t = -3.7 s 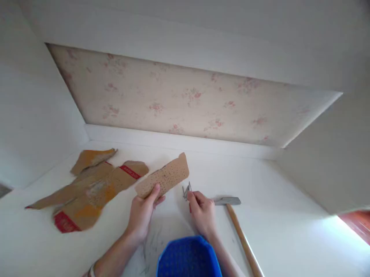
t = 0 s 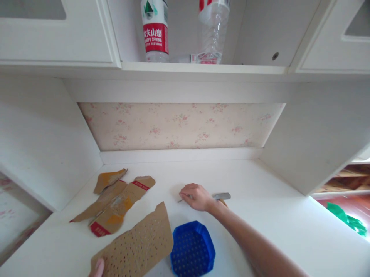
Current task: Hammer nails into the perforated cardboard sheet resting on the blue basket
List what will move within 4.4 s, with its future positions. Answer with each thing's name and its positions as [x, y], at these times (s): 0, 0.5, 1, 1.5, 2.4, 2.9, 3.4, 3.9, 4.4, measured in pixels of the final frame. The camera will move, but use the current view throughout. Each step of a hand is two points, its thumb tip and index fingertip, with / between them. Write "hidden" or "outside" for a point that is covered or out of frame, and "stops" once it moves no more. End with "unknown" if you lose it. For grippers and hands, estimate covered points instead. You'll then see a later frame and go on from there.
perforated cardboard sheet: hidden [184, 242] [190, 245] [193, 236] stops
thin steel nail: [181, 200] [182, 198] [182, 198] [182, 198] [182, 198] [178, 191] [198, 226] hidden hidden
right hand: [181, 196]/[181, 198] [215, 223]/[209, 215] [211, 225]/[206, 222] [222, 218]/[216, 216] [253, 235]/[248, 237] [249, 235]/[245, 239] stops

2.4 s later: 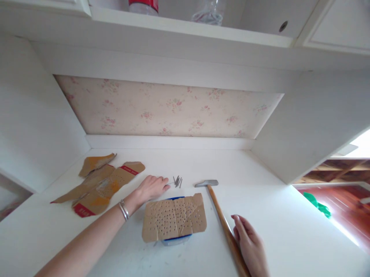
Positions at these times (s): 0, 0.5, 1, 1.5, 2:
thin steel nail: [171, 183] [165, 175] [180, 207] hidden hidden
left hand: [170, 186]/[166, 185] [160, 175]/[158, 177] [178, 200]/[179, 204] [182, 206]/[182, 209] [181, 206]/[181, 209]

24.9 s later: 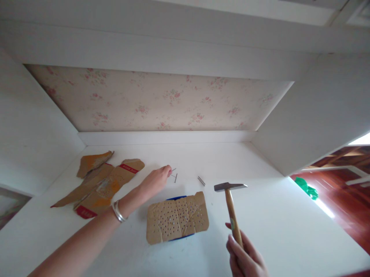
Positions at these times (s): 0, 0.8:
thin steel nail: [172, 175] [172, 218]
left hand: [168, 174]/[170, 177] [168, 208]/[173, 206]

